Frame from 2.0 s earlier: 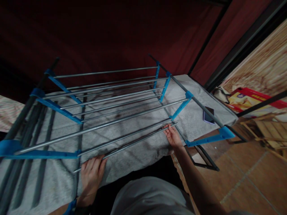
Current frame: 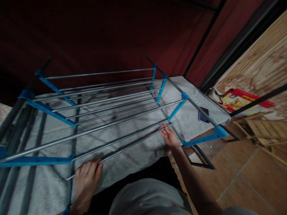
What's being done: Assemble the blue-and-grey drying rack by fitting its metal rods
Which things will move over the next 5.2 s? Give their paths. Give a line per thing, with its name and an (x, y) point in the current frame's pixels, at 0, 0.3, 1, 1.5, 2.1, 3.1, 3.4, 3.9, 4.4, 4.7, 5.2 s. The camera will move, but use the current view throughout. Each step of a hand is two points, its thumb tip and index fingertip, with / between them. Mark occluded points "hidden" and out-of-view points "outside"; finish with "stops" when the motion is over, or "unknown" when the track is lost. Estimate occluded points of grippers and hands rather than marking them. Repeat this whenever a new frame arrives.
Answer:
silver metal rod: (132, 144) (131, 144) (129, 144) (129, 143) (129, 143) (130, 142) (130, 142) (130, 142) (126, 143) (124, 143) (127, 142)
left hand: (103, 164)/(101, 160) (100, 165)/(100, 161) (97, 165)/(97, 161) (98, 164)/(97, 160) (98, 162)/(99, 156) (99, 160)/(99, 156) (98, 160)/(98, 157) (99, 159)/(98, 156) (91, 162)/(89, 157) (89, 162)/(85, 158) (89, 161)/(86, 158)

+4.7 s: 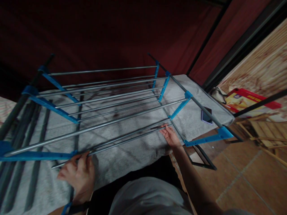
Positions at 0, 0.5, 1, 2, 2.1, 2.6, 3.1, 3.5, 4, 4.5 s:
silver metal rod: (126, 141) (128, 140) (131, 139) (130, 142) (130, 141) (131, 142) (123, 144) (115, 143) (81, 153) (95, 98)
left hand: (91, 159)/(87, 154) (91, 157)/(88, 154) (97, 158)/(95, 155) (98, 159)/(97, 154) (97, 159)/(97, 154) (100, 158)/(103, 151) (104, 162)/(106, 158) (114, 157)/(118, 149) (118, 152)/(123, 145) (105, 147)/(110, 138)
right hand: (166, 127)/(166, 126) (170, 124)/(171, 121) (170, 120)/(170, 120) (164, 130)/(162, 128) (164, 131)/(162, 129) (158, 135)/(156, 133) (156, 137)/(153, 134) (154, 137)/(150, 134) (140, 149)/(135, 145) (129, 154)/(123, 150)

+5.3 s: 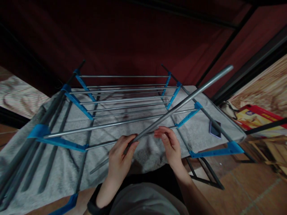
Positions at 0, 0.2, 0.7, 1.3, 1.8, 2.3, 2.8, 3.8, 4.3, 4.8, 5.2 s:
silver metal rod: (140, 136) (141, 138) (138, 140) (144, 139) (150, 137) stops
left hand: (136, 144)/(137, 137) (137, 145)/(138, 139) (130, 150)/(132, 142) (131, 149)/(133, 142) (130, 148)/(131, 142) (130, 149)/(131, 143) (126, 150)/(127, 143) (124, 152)/(126, 147) (124, 152)/(125, 148) (122, 152)/(123, 147) (121, 152)/(121, 146)
right hand: (164, 135)/(160, 129) (165, 135)/(162, 129) (165, 131)/(163, 128) (169, 129)/(167, 127) (183, 127)/(182, 123) (170, 130)/(171, 125) (170, 130)/(170, 126) (171, 131)/(172, 128) (171, 131)/(171, 128) stops

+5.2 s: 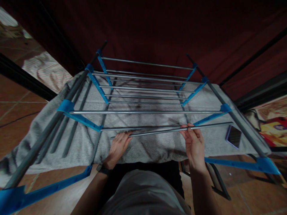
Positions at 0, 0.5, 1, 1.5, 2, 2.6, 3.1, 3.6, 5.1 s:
silver metal rod: (161, 131) (158, 132) (155, 132) (153, 132) (153, 133) stops
right hand: (190, 129)/(189, 126) (186, 128)/(185, 127) (183, 128)/(183, 127) (183, 129)/(184, 127) (183, 130)/(184, 130) (180, 132)/(181, 134) stops

